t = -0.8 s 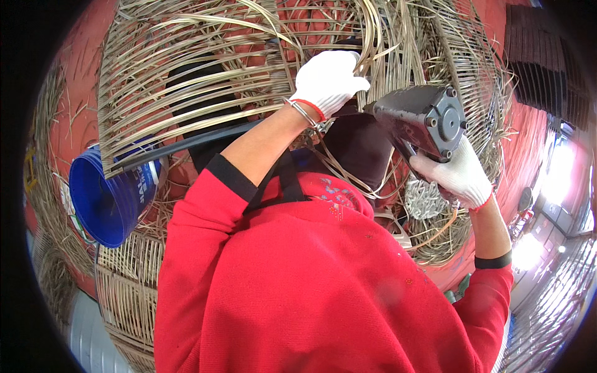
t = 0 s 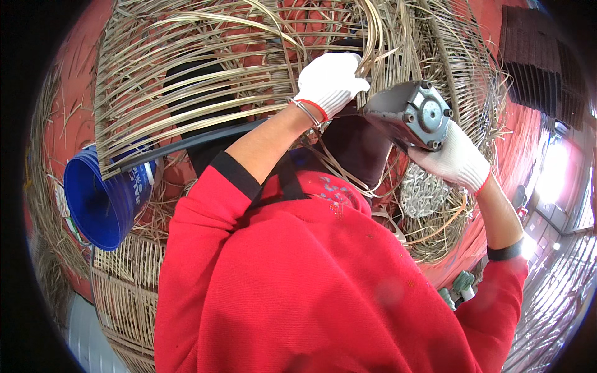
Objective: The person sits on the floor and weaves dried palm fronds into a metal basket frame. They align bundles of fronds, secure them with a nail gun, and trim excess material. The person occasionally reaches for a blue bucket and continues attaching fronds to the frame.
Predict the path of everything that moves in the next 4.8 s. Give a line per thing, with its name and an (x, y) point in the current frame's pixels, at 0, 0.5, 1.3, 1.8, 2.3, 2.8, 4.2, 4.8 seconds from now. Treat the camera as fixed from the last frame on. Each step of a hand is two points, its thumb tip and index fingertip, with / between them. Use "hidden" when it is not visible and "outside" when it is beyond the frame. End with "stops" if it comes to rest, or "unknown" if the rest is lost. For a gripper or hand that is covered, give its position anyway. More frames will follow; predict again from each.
gray pneumatic nail gun: (412, 118) (418, 115) (415, 124) (423, 128) (424, 127) (414, 124) (420, 118) (436, 86)
bundle of dried palm fronds: (372, 33) (352, 13) (349, 37) (351, 39) (348, 36) (355, 35) (337, 35) (309, 35)
left hand: (372, 85)/(351, 73) (363, 68)/(346, 68) (352, 88)/(336, 88) (363, 92)/(358, 101) (359, 93)/(336, 86) (364, 93)/(338, 83) (354, 82)/(351, 90) (392, 112)/(396, 110)
right hand: (412, 149)/(406, 128) (416, 156)/(414, 143) (412, 162)/(408, 143) (417, 167)/(410, 140) (417, 165)/(412, 144) (411, 160)/(405, 138) (411, 155)/(408, 140) (413, 125)/(408, 122)

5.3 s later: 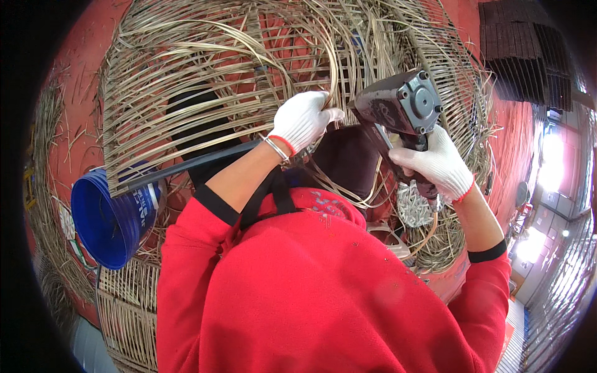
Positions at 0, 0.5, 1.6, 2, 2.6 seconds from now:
gray pneumatic nail gun: (402, 112) (390, 118) (374, 122) (393, 121) (381, 100)
bundle of dried palm fronds: (329, 51) (333, 61) (334, 62) (264, 59) (289, 72)
left hand: (340, 112)/(320, 111) (335, 110)/(322, 106) (336, 106)/(324, 101) (301, 91)/(313, 111) (338, 106)/(359, 119)
right hand: (391, 153)/(396, 138) (388, 157)/(389, 144) (381, 149)/(374, 133) (382, 155)/(385, 149) (357, 143)/(358, 119)

